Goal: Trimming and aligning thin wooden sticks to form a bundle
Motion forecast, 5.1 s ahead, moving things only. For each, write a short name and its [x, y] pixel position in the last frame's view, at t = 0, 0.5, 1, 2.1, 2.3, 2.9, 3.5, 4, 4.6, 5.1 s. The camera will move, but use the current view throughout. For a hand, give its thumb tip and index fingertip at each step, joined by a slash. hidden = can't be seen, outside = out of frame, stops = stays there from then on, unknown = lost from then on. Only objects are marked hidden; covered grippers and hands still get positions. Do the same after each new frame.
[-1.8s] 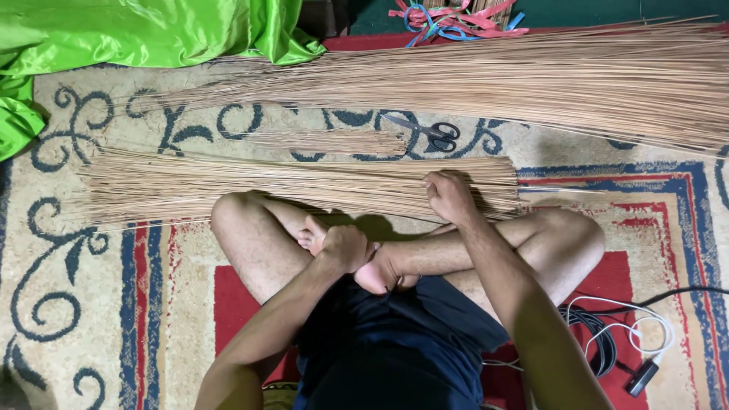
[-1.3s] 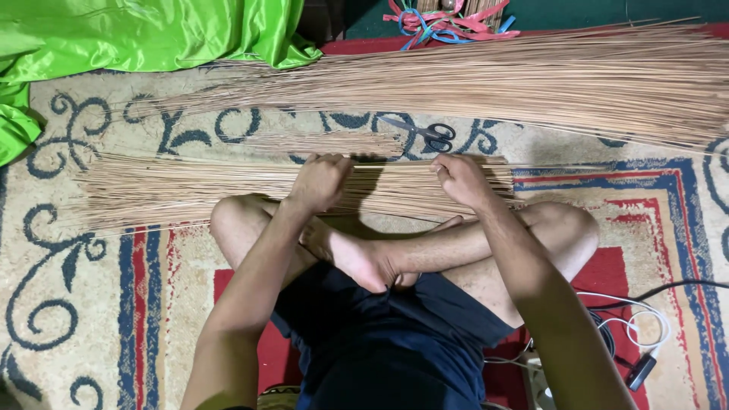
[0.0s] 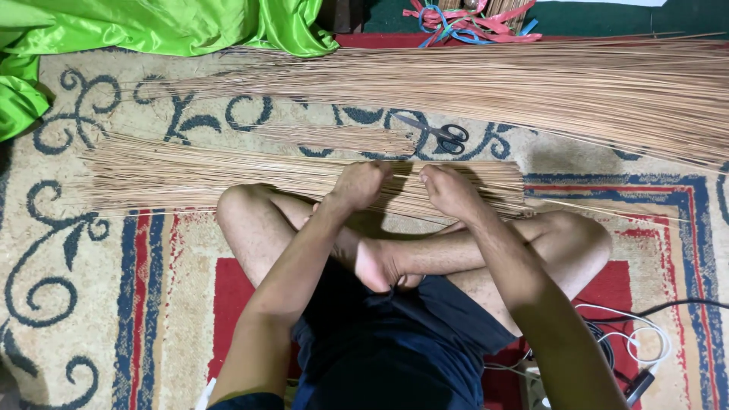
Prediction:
black-handled scissors: [435, 132] [435, 132] [435, 132] [436, 134] [437, 136] [395, 127] [381, 126] [375, 126] stops
pair of thin wooden sticks: [444, 180] [465, 184] [470, 191] [462, 190] [461, 191] [455, 209] stops
left hand: [377, 186]/[384, 181] [345, 176]/[349, 177] [315, 161]/[318, 154] [331, 157]/[336, 151] [344, 154]/[343, 142] [352, 155]/[349, 144] stops
right hand: [424, 181]/[420, 183] [435, 185]/[430, 189] [382, 173]/[379, 178] [456, 151]/[460, 138] [455, 152]/[457, 141] [401, 157]/[413, 134] [399, 137]/[411, 128] [388, 142]/[405, 132] stops

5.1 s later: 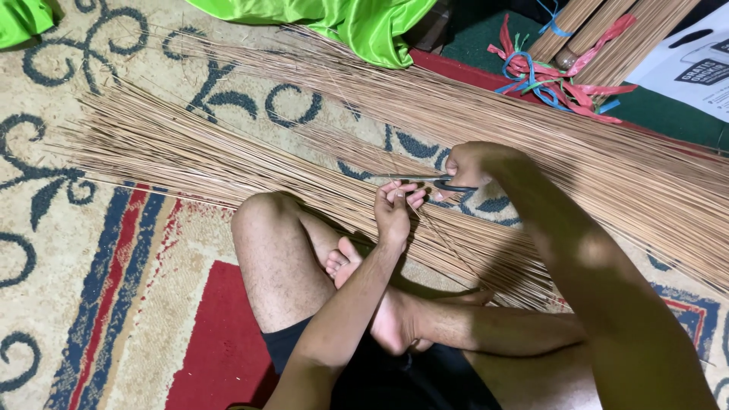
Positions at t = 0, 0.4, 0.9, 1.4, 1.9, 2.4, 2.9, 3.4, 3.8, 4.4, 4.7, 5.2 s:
black-handled scissors: [434, 179] [431, 186] [479, 181] stops
pair of thin wooden sticks: [487, 287] [491, 289] [505, 293] [533, 265] [515, 247] [514, 250] [457, 223] [378, 204] [371, 204] hidden hidden hidden
left hand: [398, 191]/[399, 181] [400, 195]/[399, 186] [403, 194]/[401, 185] [393, 186]/[391, 178] [317, 147]/[312, 142] [423, 218]/[435, 211] [360, 197]/[361, 194] [364, 205]/[369, 203] [359, 206]/[360, 205] [356, 204]/[354, 199] [362, 205]/[357, 199] [345, 163]/[351, 156]
right hand: [441, 201]/[465, 190] [438, 205]/[456, 196] [490, 202]/[498, 189] [456, 224]/[450, 216] [477, 236]/[471, 236] [451, 227]/[449, 228] [486, 245]/[483, 243] [469, 242]/[468, 236] [460, 241]/[460, 238] [454, 238]/[457, 237] [457, 240]/[459, 237] [458, 239]/[461, 230]

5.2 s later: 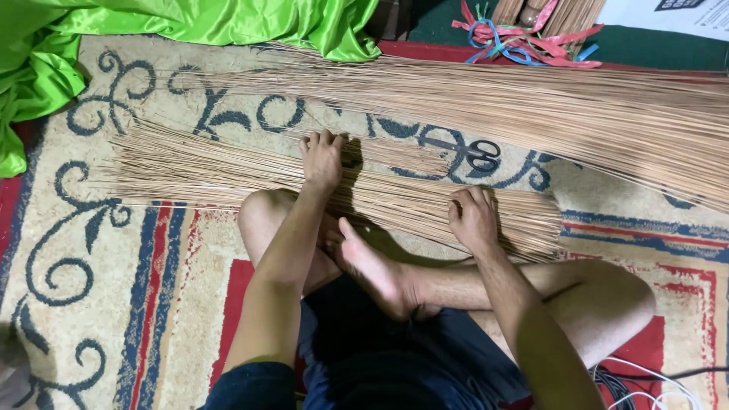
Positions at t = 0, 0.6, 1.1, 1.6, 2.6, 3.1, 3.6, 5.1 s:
pair of long pale wooden sticks: hidden hidden hidden hidden [460, 112] [468, 122] [472, 161] [437, 181]
left hand: [335, 156]/[340, 148] [338, 148]/[342, 145] [343, 157]/[345, 144] [382, 134]/[379, 116] [370, 114]/[377, 104] [376, 113]/[379, 103] [394, 154]/[398, 154] [424, 189]/[427, 192]
right hand: [451, 206]/[452, 197] [449, 204]/[450, 197] [444, 200]/[447, 193] [430, 155]/[433, 148] [430, 161]/[433, 154] [444, 171]/[446, 164] [439, 166]/[437, 159] [440, 194]/[442, 190]

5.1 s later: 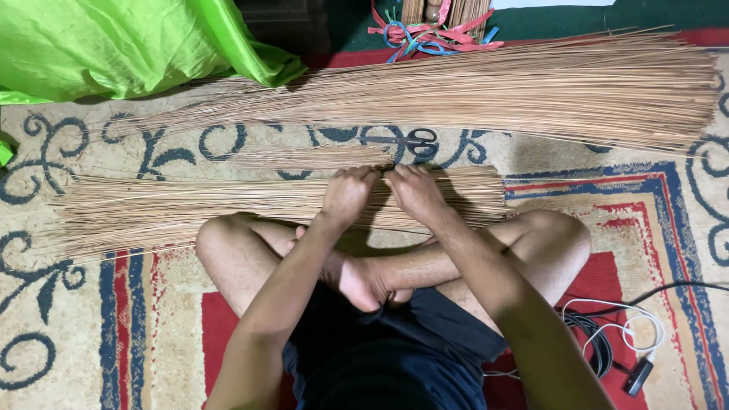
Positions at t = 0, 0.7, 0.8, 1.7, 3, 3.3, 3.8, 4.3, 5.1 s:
pair of long pale wooden sticks: [382, 172] [339, 175] [337, 176] [306, 183] [303, 173] [295, 159] [292, 163] [296, 170] [291, 175]
left hand: [371, 181]/[374, 184] [355, 188]/[356, 185] [371, 189]/[373, 190] [376, 186]/[378, 185] [363, 168]/[367, 167] [357, 154]/[361, 154] [356, 158]/[359, 159] [357, 162]/[357, 166] [356, 164]/[357, 172]
right hand: [388, 183]/[389, 180] [417, 188]/[420, 186] [414, 189]/[416, 185] [498, 184]/[491, 179] [509, 158]/[510, 150] [502, 147]/[509, 138] [504, 148]/[513, 141] [499, 149]/[509, 141] [505, 150]/[524, 141]

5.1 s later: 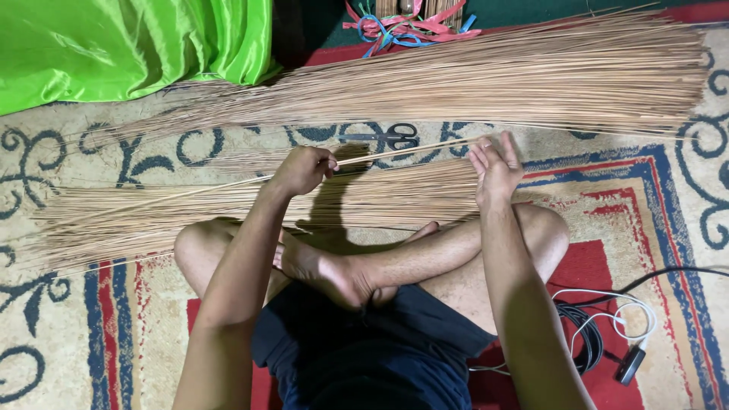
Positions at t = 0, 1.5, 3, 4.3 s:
pair of long pale wooden sticks: [268, 179] [364, 181] [473, 189] [473, 178]
left hand: [333, 164]/[335, 172] [350, 195]/[351, 194] [365, 193]/[367, 197] [342, 181]/[328, 170]
right hand: [484, 143]/[504, 132] [405, 189]/[397, 182] [393, 190]/[396, 193] [356, 171]/[356, 178]

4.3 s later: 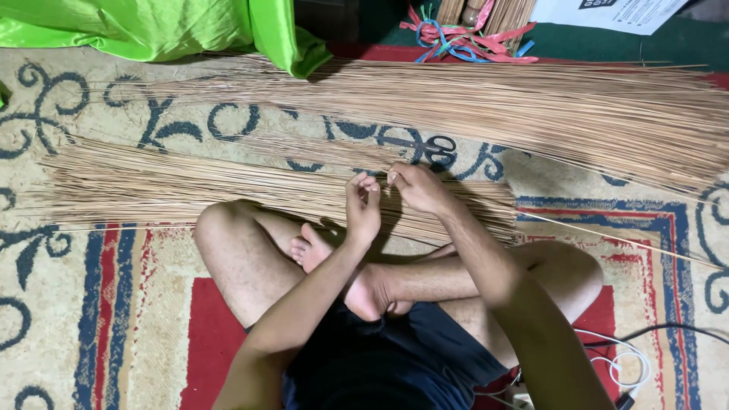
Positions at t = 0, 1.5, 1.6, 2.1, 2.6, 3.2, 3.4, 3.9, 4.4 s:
black-handled scissors: [423, 146] [439, 139] [430, 140] [407, 155] [398, 154] [393, 155] [393, 158] stops
pair of long pale wooden sticks: [513, 211] [496, 207] [495, 207] stops
left hand: [376, 188]/[363, 174] [378, 172]/[384, 162] [378, 172]/[384, 162] [382, 172]/[390, 167] [383, 172]/[392, 166] [382, 174]/[391, 167] [382, 176]/[391, 169] stops
right hand: [393, 180]/[391, 187] [452, 171]/[465, 147] [438, 169]/[453, 151] [430, 164]/[440, 153] [418, 165]/[426, 151] [410, 165]/[417, 150] [410, 166]/[415, 151] [412, 171]/[418, 154] [405, 165]/[413, 152]

